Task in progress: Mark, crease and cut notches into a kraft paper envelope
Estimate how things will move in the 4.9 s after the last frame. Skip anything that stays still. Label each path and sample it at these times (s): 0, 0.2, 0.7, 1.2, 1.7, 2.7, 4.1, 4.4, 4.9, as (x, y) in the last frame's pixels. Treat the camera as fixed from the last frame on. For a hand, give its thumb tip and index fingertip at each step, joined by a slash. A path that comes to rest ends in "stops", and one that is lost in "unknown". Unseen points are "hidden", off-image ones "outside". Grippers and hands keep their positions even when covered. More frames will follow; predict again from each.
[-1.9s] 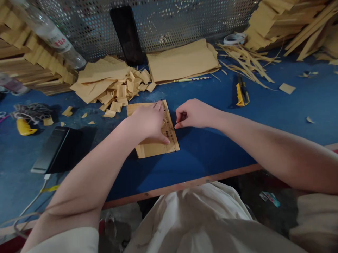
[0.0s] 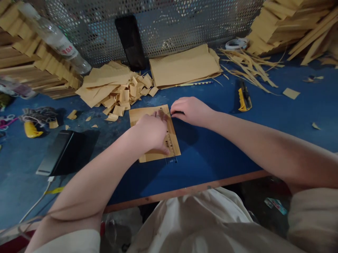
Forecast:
clear plastic ruler: (166, 136) (167, 136) (167, 136) (157, 134) (155, 134) (154, 136) (170, 146) (157, 141) (157, 142)
left hand: (167, 154)/(168, 117) (166, 153)/(167, 117) (166, 152)/(166, 115) (156, 151)/(162, 114) (152, 146)/(157, 110) (151, 147)/(156, 112) (163, 159)/(170, 128) (157, 137)/(154, 129) (164, 130)/(170, 115)
right hand: (172, 115)/(171, 118) (175, 123)/(174, 126) (185, 158)/(184, 163) (189, 122)/(191, 125) (179, 146)/(175, 139) (183, 139)/(182, 140) (188, 128)/(180, 123) (178, 147)/(171, 138) (176, 150)/(172, 141)

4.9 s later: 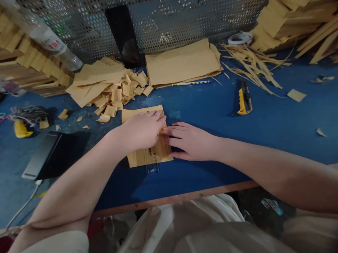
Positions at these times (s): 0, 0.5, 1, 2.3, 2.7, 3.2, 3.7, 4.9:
small clear protractor: hidden (191, 129) (185, 126) hidden hidden hidden hidden (192, 110)
left hand: (156, 133)/(164, 116) (165, 153)/(162, 113) (166, 155)/(160, 111) (165, 156)/(158, 109) (165, 156)/(162, 109) (163, 153)/(164, 109) (165, 155)/(164, 109) (157, 147)/(166, 112)
right hand: (169, 155)/(165, 144) (189, 133)/(189, 128) (184, 125)/(180, 128) (165, 101)/(164, 101) (168, 118)/(167, 120) (172, 143)/(172, 148) (181, 169)/(179, 176) (189, 113)/(186, 109)

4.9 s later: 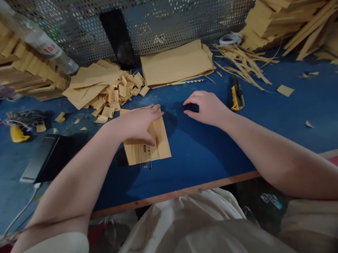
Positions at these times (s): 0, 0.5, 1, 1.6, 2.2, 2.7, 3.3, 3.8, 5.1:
kraft paper envelope: (145, 136) (145, 136) (150, 138) (154, 132) (153, 130) (156, 129) (154, 127) stops
clear plastic ruler: (145, 144) (146, 142) (149, 144) (152, 140) (154, 139) (153, 139) (142, 139) (145, 142) (145, 142)
left hand: (155, 145)/(163, 111) (158, 139)/(163, 111) (157, 131)/(164, 109) (161, 125)/(156, 90) (162, 118)/(162, 106) (164, 125)/(170, 112) (167, 116)/(163, 100) (160, 113)/(163, 96) (263, 151)/(259, 149)
right hand: (185, 111)/(182, 107) (183, 112)/(180, 110) (176, 143)/(165, 148) (183, 136)/(174, 138) (187, 127)/(175, 126) (180, 136)/(178, 135) (178, 136)/(174, 128) (177, 134)/(175, 126) (176, 130)/(175, 121)

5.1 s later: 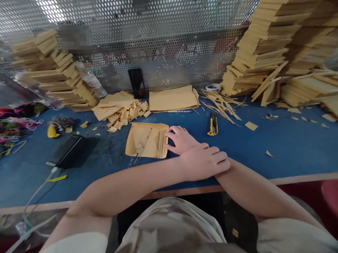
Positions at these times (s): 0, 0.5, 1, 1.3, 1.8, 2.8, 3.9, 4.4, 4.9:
clear plastic ruler: (141, 146) (141, 146) (141, 146) (141, 146) (138, 151) (152, 153) (158, 158) stops
yellow utility knife: (213, 124) (213, 124) (213, 124) (213, 124) (213, 124) (207, 124) (164, 141) (168, 145) (169, 144)

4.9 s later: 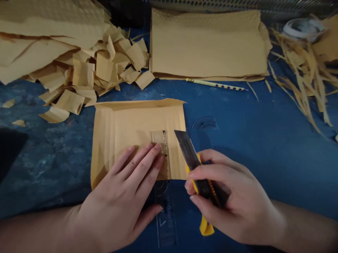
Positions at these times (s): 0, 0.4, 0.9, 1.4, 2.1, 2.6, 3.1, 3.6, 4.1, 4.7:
yellow utility knife: (196, 179) (197, 178) (202, 182) (215, 186) (205, 200) (191, 193) (188, 190) (184, 191) stops
left hand: (160, 202)/(164, 161) (164, 205)/(163, 158) (165, 206)/(163, 157) (165, 205)/(164, 156) (168, 209)/(163, 157) (167, 207)/(163, 158) (167, 206)/(163, 158) (164, 200)/(164, 161) (167, 203)/(168, 145) (170, 210)/(169, 145)
right hand: (192, 196)/(188, 181) (193, 183)/(181, 176) (207, 190)/(188, 165) (215, 182)/(195, 163) (189, 201)/(178, 192) (187, 180)/(176, 174) (184, 180)/(174, 175) (178, 184)/(168, 178) stops

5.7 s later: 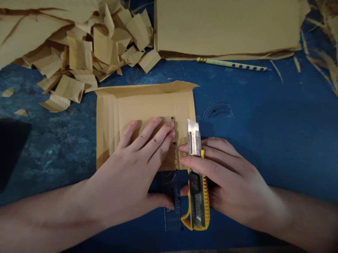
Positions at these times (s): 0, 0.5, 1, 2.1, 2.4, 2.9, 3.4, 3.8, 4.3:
yellow utility knife: (196, 176) (213, 193) (214, 201) (209, 205) (212, 205) (211, 203) (209, 203) stops
right hand: (190, 170)/(180, 162) (190, 189)/(191, 173) (199, 183)/(198, 194) (197, 186)/(193, 199) (202, 192)/(199, 205) (198, 192)/(196, 201) unknown

